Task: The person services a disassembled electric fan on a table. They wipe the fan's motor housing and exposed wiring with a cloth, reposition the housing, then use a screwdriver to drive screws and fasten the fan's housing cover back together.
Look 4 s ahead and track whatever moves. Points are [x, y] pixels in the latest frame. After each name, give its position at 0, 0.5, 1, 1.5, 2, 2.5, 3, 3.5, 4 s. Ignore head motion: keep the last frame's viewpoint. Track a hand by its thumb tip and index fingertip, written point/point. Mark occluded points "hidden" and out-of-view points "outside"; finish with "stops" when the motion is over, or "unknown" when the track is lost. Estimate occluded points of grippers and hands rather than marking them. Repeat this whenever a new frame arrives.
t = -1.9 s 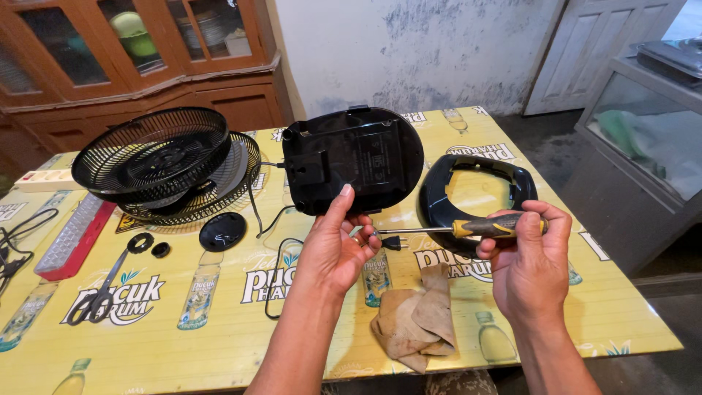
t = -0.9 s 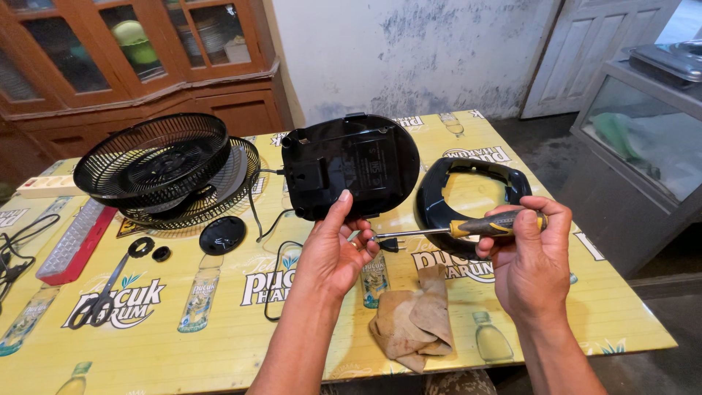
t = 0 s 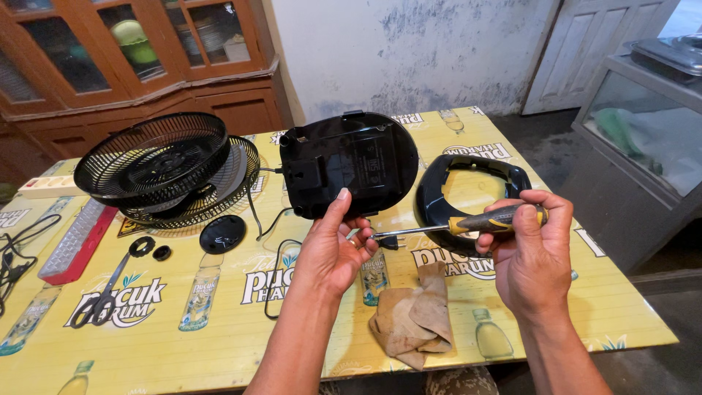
yellow and black screwdriver: [461, 227] [460, 229] [469, 244] [477, 254] [473, 251] [469, 251] [465, 253] [453, 263] [458, 262]
left hand: [344, 193]/[350, 205] [345, 196]/[352, 208] [347, 197]/[353, 210] [353, 198]/[363, 205] [358, 199]/[360, 204] stops

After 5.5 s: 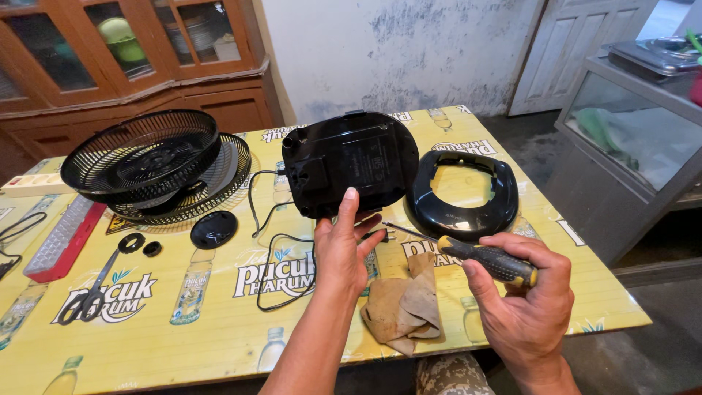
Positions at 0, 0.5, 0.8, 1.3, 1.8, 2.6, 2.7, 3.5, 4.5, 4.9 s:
black fan body with base and motor housing: [350, 165] [363, 180] [371, 192] [388, 198] [399, 202] [405, 204] [404, 204] [403, 176] [396, 182] [396, 171]
yellow and black screwdriver: [458, 250] [568, 234] [560, 224] [523, 217] [510, 214] [504, 215] [502, 214] [518, 153] [530, 174] [516, 188]
left hand: [352, 194]/[352, 197] [370, 209]/[373, 209] [380, 224]/[379, 223] [401, 230]/[395, 224] [412, 236]/[406, 229] [416, 235]/[414, 232] [416, 235]/[415, 231] [415, 206]/[408, 203] [408, 210]/[403, 208] [405, 209]/[396, 205]
right hand: [469, 264]/[515, 242] [587, 246]/[646, 245] [579, 245]/[654, 250] [518, 231]/[611, 237] [498, 235]/[578, 224] [489, 231]/[564, 222] [489, 231]/[564, 222] [516, 171]/[584, 145] [541, 193]/[610, 194] [550, 196]/[613, 189]

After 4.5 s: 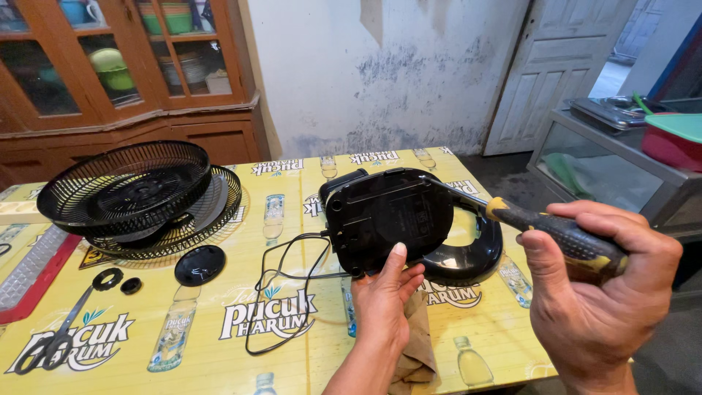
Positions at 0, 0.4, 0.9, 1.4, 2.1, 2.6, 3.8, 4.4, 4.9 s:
black fan body with base and motor housing: [388, 219] [388, 209] [385, 178] [395, 176] [411, 181] [415, 182] [419, 195] [420, 199] [418, 202]
yellow and black screwdriver: [518, 218] [506, 231] [502, 239] [478, 263] [477, 276] [474, 272] [459, 283] [457, 288] [455, 298]
left hand: [400, 247]/[394, 244] [397, 245]/[387, 241] [357, 230]/[366, 217] [351, 222]/[374, 216] [375, 227]/[395, 226] [382, 229]/[397, 229] [394, 244]/[391, 232] [391, 249]/[387, 236] [391, 252]/[387, 237]
right hand: [528, 236]/[589, 239] [537, 240]/[591, 235] [542, 245]/[589, 242] [494, 272]/[553, 264] [478, 298]/[541, 275] [470, 294]/[524, 271] [458, 313]/[482, 267] [463, 323]/[481, 271] [470, 341]/[493, 277]

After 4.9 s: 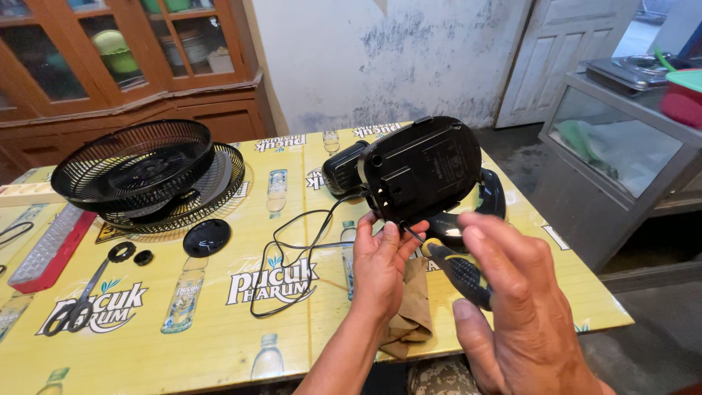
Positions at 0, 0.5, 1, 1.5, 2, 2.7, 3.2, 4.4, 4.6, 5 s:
yellow and black screwdriver: [445, 258] [453, 259] [446, 261] [441, 260] [431, 268] [428, 261] [448, 267] [435, 275] [442, 270] [452, 263]
left hand: [390, 222]/[388, 208] [391, 222]/[393, 208] [386, 221]/[385, 206] [384, 221]/[386, 208] [381, 214]/[385, 210] [385, 216]/[390, 214] [385, 217]/[390, 216] [397, 206]/[379, 208] [402, 214]/[383, 212] [389, 221]/[384, 202]
right hand: [460, 300]/[482, 235] [453, 288]/[477, 232] [450, 301]/[473, 241] [442, 294]/[461, 252] [432, 305]/[450, 253] [429, 302]/[440, 262] [445, 291]/[481, 244] [441, 311]/[457, 274] [439, 291]/[468, 251] [446, 288]/[478, 243]

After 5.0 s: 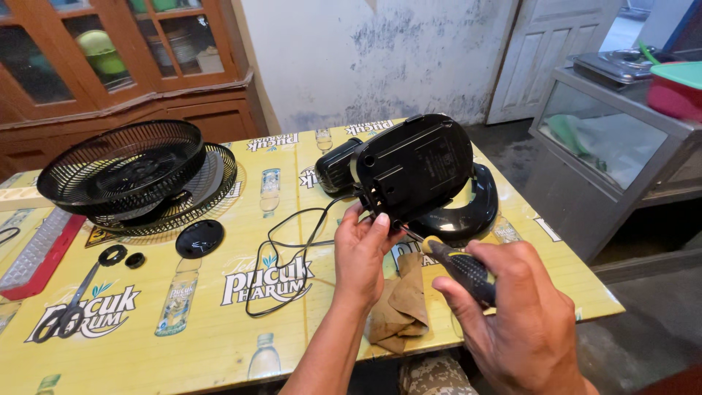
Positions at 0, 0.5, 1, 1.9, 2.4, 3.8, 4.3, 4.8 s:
yellow and black screwdriver: [445, 256] [448, 245] [452, 250] [442, 251] [447, 246] [442, 248] [436, 250] [431, 253]
right hand: [440, 281]/[470, 235] [452, 274]/[469, 249] [460, 285]/[481, 248] [440, 279]/[456, 246] [449, 275]/[486, 229] [443, 286]/[472, 237] [432, 279]/[462, 236] [424, 289]/[453, 243]

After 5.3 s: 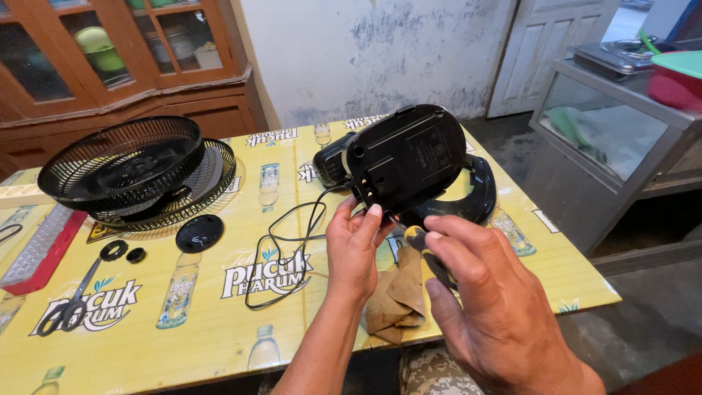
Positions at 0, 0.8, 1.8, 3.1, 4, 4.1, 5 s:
black fan body with base and motor housing: [404, 159] [402, 160] [402, 172] [427, 188] stops
yellow and black screwdriver: [421, 241] [427, 241] [377, 253] [227, 223] [227, 226] [226, 228] [231, 220]
left hand: [375, 207]/[371, 192] [373, 208]/[368, 193] [359, 212]/[361, 201] [345, 223]/[384, 217] stops
right hand: [428, 282]/[434, 240] [425, 275]/[455, 228] [404, 278]/[424, 233] [229, 223]/[237, 205] [230, 227]/[238, 209] [228, 226]/[236, 208] [234, 219]/[242, 199]

